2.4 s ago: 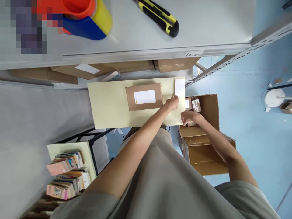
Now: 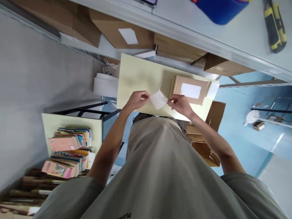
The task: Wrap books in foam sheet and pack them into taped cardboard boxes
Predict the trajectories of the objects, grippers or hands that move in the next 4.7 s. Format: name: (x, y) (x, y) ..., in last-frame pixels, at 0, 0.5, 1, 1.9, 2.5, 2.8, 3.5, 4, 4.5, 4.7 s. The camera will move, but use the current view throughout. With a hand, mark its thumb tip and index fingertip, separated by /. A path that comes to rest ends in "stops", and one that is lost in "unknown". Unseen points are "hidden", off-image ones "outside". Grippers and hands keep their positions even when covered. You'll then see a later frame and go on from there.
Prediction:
white adhesive label: (159, 100) (146, 102) (153, 101) (188, 102) (189, 102) (182, 106) (188, 90) stops
white label backing paper: (155, 99) (118, 78) (77, 55) hidden hidden hidden hidden hidden hidden hidden
right hand: (166, 103)/(168, 104) (149, 102)/(150, 103) (157, 107)/(159, 109) (195, 106)/(189, 105) (197, 101)/(193, 102) (193, 109)/(191, 111) (197, 92)/(196, 95) stops

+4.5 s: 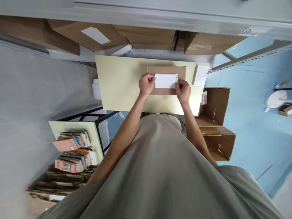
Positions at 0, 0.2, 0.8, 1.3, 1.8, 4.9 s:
small taped cardboard box: (166, 80) (166, 80) (166, 80) (166, 80) (166, 80) (212, 116)
left hand: (155, 78)/(154, 79) (155, 78)/(154, 79) (155, 77)/(154, 79) (167, 83)/(165, 77) (164, 85)/(158, 73) (210, 114)/(213, 107)
right hand: (176, 81)/(176, 85) (176, 81)/(176, 85) (176, 81)/(176, 85) (166, 87)/(166, 76) (165, 87)/(170, 76) (216, 121)/(211, 121)

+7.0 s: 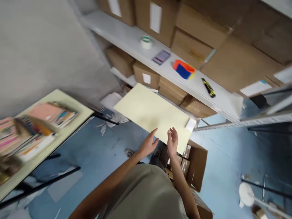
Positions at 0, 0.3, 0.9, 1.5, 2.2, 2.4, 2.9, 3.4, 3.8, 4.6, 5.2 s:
small pink illustrated book: hidden outside outside outside (14, 135) (18, 128) (65, 105) (128, 95) (140, 89) (130, 85) (134, 87)
left hand: (158, 138)/(159, 129) (92, 140)/(91, 130) (21, 143)/(20, 138) (7, 131)/(2, 131) (3, 139)/(2, 143) (5, 132)/(5, 137) (64, 109)/(62, 112) (119, 92)/(123, 97) (135, 95)/(138, 96) (125, 86)/(128, 90) (126, 87)/(129, 91)
right hand: (169, 131)/(171, 127) (112, 128)/(121, 120) (28, 121)/(46, 119) (29, 115)/(35, 115) (22, 134)/(21, 136) (26, 129)/(30, 129) (58, 108)/(71, 109) (131, 98)/(134, 100) (135, 90)/(136, 95) (137, 88)/(139, 87) (133, 86)/(133, 91)

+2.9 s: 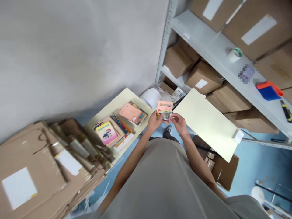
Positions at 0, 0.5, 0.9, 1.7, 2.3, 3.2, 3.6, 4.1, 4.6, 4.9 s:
small pink illustrated book: (164, 111) (213, 107) (229, 105) (219, 100) (223, 103) (225, 102) (223, 103) (226, 101) (224, 104) (225, 103)
left hand: (162, 114)/(160, 116) (213, 106)/(206, 109) (232, 113)/(226, 112) (224, 103)/(216, 104) (222, 103)/(213, 104) (226, 106)/(217, 102) (223, 104)/(213, 104) (228, 108)/(222, 107) (223, 105)/(214, 107) (223, 106)/(216, 104)
right hand: (170, 117)/(170, 116) (220, 113)/(217, 113) (232, 108)/(224, 111) (236, 107)/(229, 104) (235, 106)/(224, 106) (236, 106)/(225, 105) (234, 106)/(224, 104) (231, 105)/(223, 102) (237, 107)/(226, 105) (236, 107)/(227, 105)

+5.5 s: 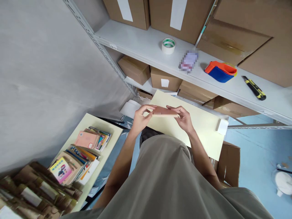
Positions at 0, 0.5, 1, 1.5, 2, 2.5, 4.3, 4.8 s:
left hand: (155, 111)/(154, 110) (156, 114)/(156, 109) (153, 108)/(155, 111) (162, 112)/(160, 109) (162, 111)/(159, 110) (157, 111)/(157, 110) (146, 114)/(146, 114) (150, 115)/(150, 115)
right hand: (171, 113)/(171, 111) (173, 112)/(169, 110) (171, 111)/(169, 114) (165, 110)/(166, 109) (169, 111)/(169, 110) (162, 111)/(164, 113) (151, 110)/(151, 110) unknown

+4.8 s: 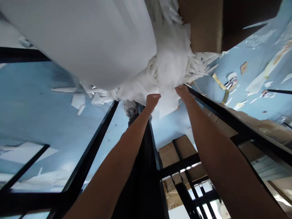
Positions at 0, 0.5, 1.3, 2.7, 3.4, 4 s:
white foam sheet: (169, 73) (175, 105) hidden hidden outside outside
left hand: (161, 97)/(160, 96) (160, 124)/(164, 117) unknown

